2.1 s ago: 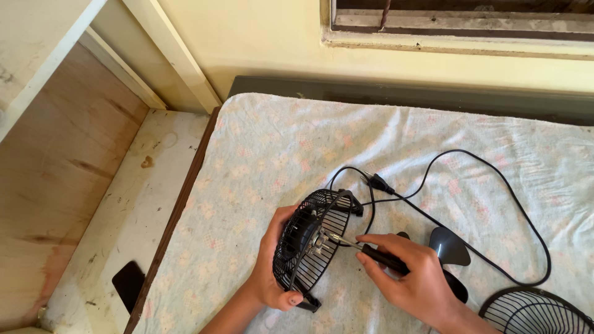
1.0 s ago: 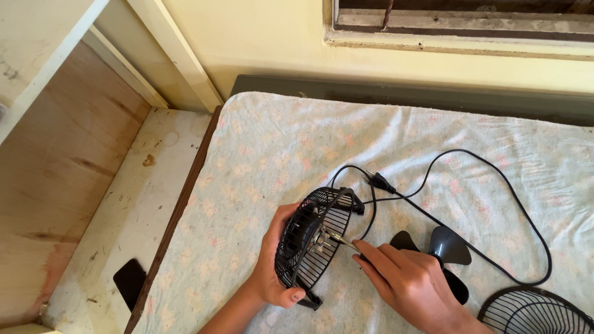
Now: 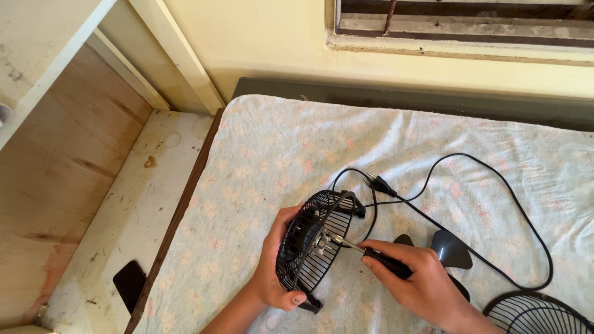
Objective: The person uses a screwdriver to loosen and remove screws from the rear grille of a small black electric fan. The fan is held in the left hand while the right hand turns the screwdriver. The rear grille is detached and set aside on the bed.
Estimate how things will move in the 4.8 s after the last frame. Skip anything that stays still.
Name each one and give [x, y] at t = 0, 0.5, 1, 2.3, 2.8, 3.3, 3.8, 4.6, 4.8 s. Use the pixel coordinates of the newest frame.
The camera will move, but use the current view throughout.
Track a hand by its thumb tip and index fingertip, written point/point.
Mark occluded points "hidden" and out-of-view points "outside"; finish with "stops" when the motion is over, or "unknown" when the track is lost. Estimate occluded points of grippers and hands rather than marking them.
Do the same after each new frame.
right hand: [369, 265]/[363, 245] [368, 268]/[365, 233] [375, 251]/[364, 253] [365, 268]/[369, 255] [363, 265]/[375, 240] [364, 262]/[370, 250] [363, 263]/[374, 243] [369, 261]/[377, 244] [363, 266]/[374, 247]

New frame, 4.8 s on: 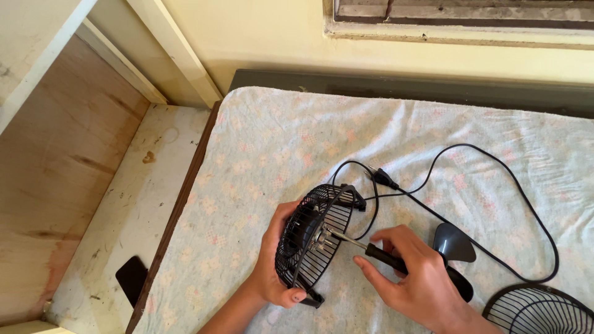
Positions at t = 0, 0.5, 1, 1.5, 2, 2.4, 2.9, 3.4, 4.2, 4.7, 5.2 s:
black-handled screwdriver: [372, 250] [375, 246] [376, 241] [371, 252] [361, 228] [358, 241] [362, 238] [359, 248] [362, 252] [410, 271] [441, 291]
long thin metal screw: hidden hidden hidden hidden [325, 230] [329, 234] [333, 235] hidden hidden [401, 293] [435, 319]
left hand: [301, 287]/[303, 202] [302, 289]/[304, 202] [302, 288]/[302, 203] [305, 288]/[305, 203] [304, 288]/[304, 204] [303, 288]/[305, 204] [304, 288]/[304, 204] [304, 287]/[305, 204] [304, 288]/[305, 203] [306, 285]/[305, 199] [297, 279]/[292, 194]
right hand: [363, 261]/[374, 242] [374, 257]/[380, 236] [373, 251]/[377, 236] [354, 250]/[348, 234] [334, 234]/[330, 234] [337, 242]/[340, 233] [340, 245]/[348, 237] [343, 255]/[344, 243] [351, 264]/[353, 256] [405, 293]/[402, 282] [441, 312]/[431, 300]

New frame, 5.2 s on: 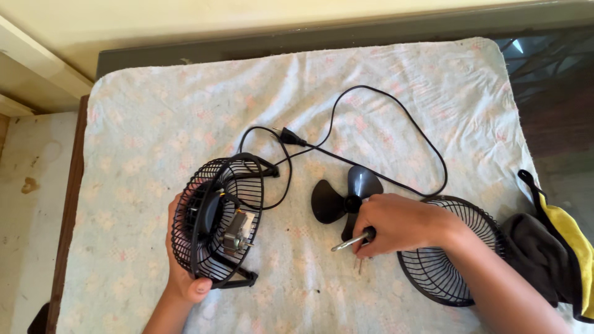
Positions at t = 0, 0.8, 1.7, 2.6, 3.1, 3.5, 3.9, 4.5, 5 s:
small black fan body with rear grille, motor and cord: [218, 221] [222, 224] [232, 228] [225, 228] [220, 233] [220, 233] [225, 229] [237, 246] [242, 235]
black-handled screwdriver: [360, 238] [361, 228] [291, 219] [304, 195] [312, 183] [311, 182] [313, 186] [311, 207] [312, 215]
left hand: [208, 277]/[194, 189] [207, 283]/[196, 189] [221, 288]/[206, 196] [204, 306]/[214, 155] [229, 255]/[206, 174] [208, 230]/[202, 185] [197, 226]/[220, 175] [236, 219]/[249, 217] [233, 211]/[217, 167]
right hand: [362, 257]/[354, 249] [348, 253]/[339, 239] [294, 237]/[277, 213] [309, 212]/[294, 194] [313, 198]/[307, 183] [309, 196]/[303, 181] [308, 200]/[306, 188] [292, 230]/[280, 207] [295, 240]/[283, 220]

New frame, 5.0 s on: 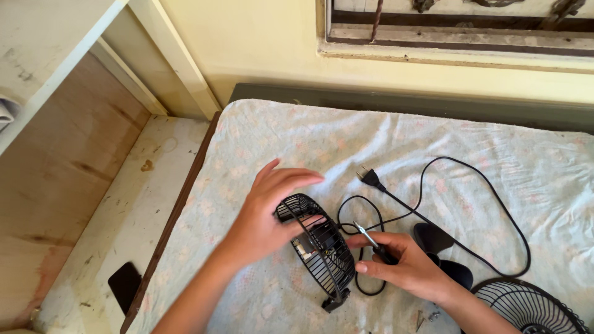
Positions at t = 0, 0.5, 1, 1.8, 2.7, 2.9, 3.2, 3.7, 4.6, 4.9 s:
small black fan body with rear grille, motor and cord: [317, 245] [312, 243] [312, 251] [312, 231] [312, 225] [318, 217] [315, 219] stops
black-handled screwdriver: [379, 249] [377, 249] [387, 245] [386, 242] [384, 245] [383, 241] [378, 241] [371, 241] stops
left hand: [320, 221]/[322, 182] [340, 270]/[326, 244] [318, 268]/[316, 248] [305, 259]/[307, 242] [302, 251]/[308, 233] [307, 237]/[313, 219] [304, 236]/[309, 226] [311, 227]/[304, 206] [308, 230]/[318, 223] [307, 231]/[319, 223]
right hand: [359, 266]/[349, 245] [358, 265]/[348, 246] [368, 254]/[357, 247] [367, 251]/[358, 245] [365, 253]/[359, 242] [373, 250]/[368, 236] [376, 251]/[366, 230] [370, 250]/[356, 233] [374, 237]/[350, 235] [377, 231]/[355, 242]

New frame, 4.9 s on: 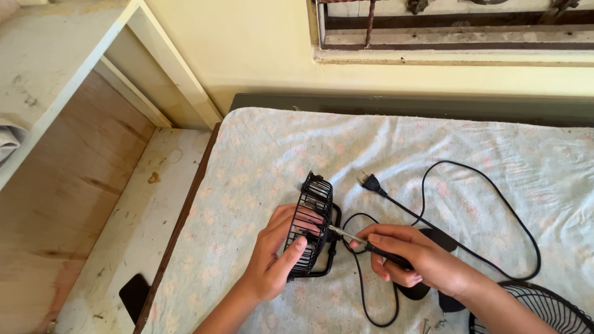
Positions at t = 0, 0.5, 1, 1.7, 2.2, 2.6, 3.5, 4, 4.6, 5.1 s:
right hand: [376, 235]/[355, 247] [373, 230]/[353, 248] [374, 239]/[351, 243] [381, 253]/[359, 227] [373, 254]/[365, 228] [397, 221]/[361, 230] [371, 256]/[366, 237] [372, 251]/[367, 226] [375, 237]/[360, 242] [378, 227]/[351, 268]

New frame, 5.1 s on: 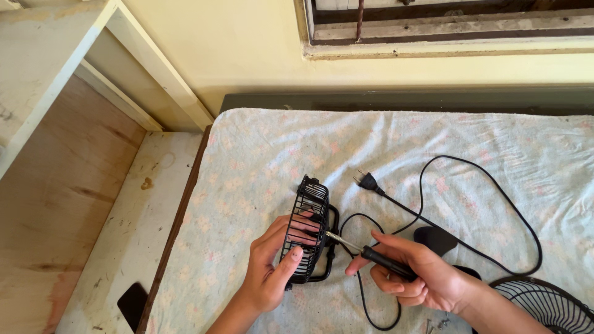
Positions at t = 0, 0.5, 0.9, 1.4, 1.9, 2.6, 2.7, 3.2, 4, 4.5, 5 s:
right hand: [378, 231]/[352, 275] [374, 241]/[357, 265] [370, 263]/[365, 238] [374, 260]/[364, 236] [368, 262]/[363, 236] [377, 226]/[352, 274] [370, 235]/[353, 284] [364, 252]/[350, 249] [368, 257]/[361, 235] [372, 234]/[357, 237] [374, 235]/[349, 273]

